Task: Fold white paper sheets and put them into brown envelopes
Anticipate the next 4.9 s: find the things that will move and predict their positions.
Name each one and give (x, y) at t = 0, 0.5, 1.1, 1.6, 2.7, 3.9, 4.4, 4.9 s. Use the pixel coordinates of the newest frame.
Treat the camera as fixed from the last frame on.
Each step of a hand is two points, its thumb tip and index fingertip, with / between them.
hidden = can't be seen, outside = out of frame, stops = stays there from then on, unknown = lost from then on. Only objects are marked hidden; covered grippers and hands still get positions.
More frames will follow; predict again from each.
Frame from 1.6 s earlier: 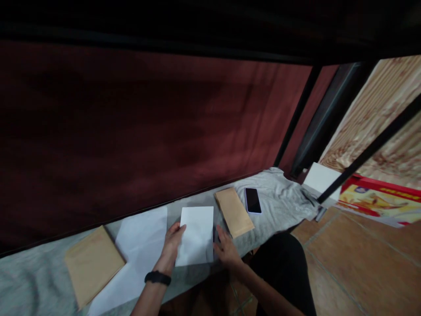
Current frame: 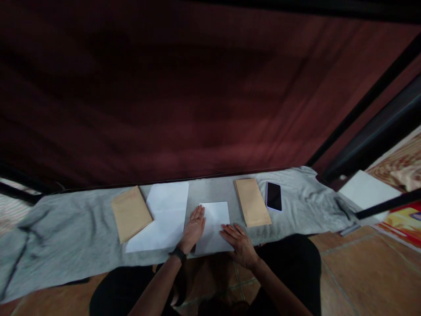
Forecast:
folded white paper sheet: (213, 227) (213, 222) (213, 220) (213, 222) (213, 221) (214, 227) (212, 217) (212, 216)
left hand: (203, 219)/(206, 210) (198, 246)/(211, 233) (204, 246)/(211, 233) (204, 247)/(212, 232) (212, 247)/(216, 229) (196, 248)/(206, 243) (199, 224)/(201, 225) (199, 219)/(197, 217)
right hand: (228, 254)/(220, 234) (235, 243)/(220, 228) (210, 230)/(205, 221) (221, 216)/(221, 204) (231, 245)/(221, 232) (234, 243)/(224, 238) (228, 220)/(227, 222) (228, 217)/(228, 219)

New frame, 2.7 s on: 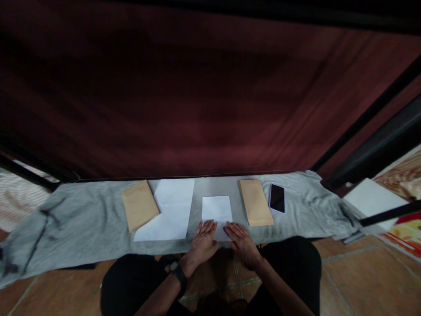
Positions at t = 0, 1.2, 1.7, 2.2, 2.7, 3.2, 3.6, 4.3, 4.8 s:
left hand: (215, 242)/(219, 225) (200, 242)/(209, 237) (204, 219)/(205, 221) (203, 214)/(201, 213) (203, 213)/(200, 211) (205, 213)/(203, 208) (222, 220)/(218, 208) (212, 223)/(211, 210) (213, 223)/(211, 210)
right hand: (233, 242)/(224, 228) (237, 240)/(227, 234) (231, 218)/(230, 220) (232, 215)/(231, 217) (230, 212)/(230, 208) (219, 219)/(218, 207) (222, 220)/(219, 208) (222, 221)/(218, 210) (221, 217)/(219, 207)

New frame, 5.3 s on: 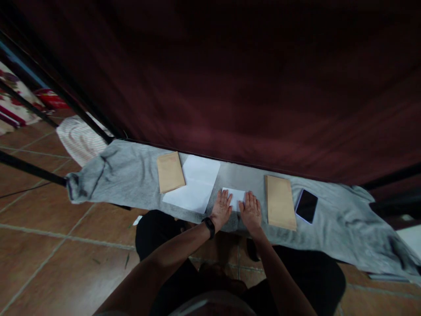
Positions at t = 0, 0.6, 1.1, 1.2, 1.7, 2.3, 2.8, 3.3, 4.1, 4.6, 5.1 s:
left hand: (232, 207)/(231, 195) (235, 205)/(236, 193) (228, 203)/(228, 191) (228, 203)/(228, 191) (232, 203)/(232, 192) (228, 210)/(228, 197) (228, 209)/(228, 198) (225, 206)/(231, 203) (223, 197)/(225, 193) (236, 205)/(236, 196) (229, 206)/(227, 195)
right hand: (242, 204)/(247, 194) (243, 203)/(247, 193) (237, 207)/(238, 196) (236, 208)/(238, 197) (243, 210)/(248, 199) (242, 207)/(244, 196) (244, 206)/(247, 196) (243, 209)/(245, 198) (250, 202)/(250, 194) (234, 211)/(235, 199) (244, 210)/(247, 199)

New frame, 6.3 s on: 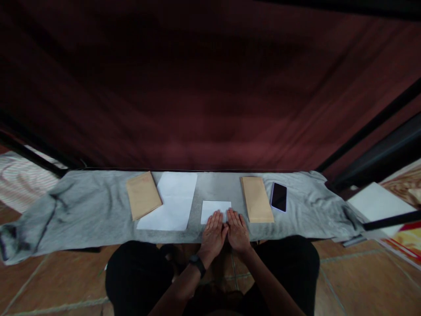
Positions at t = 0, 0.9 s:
left hand: (224, 228)/(222, 214) (225, 216)/(224, 203)

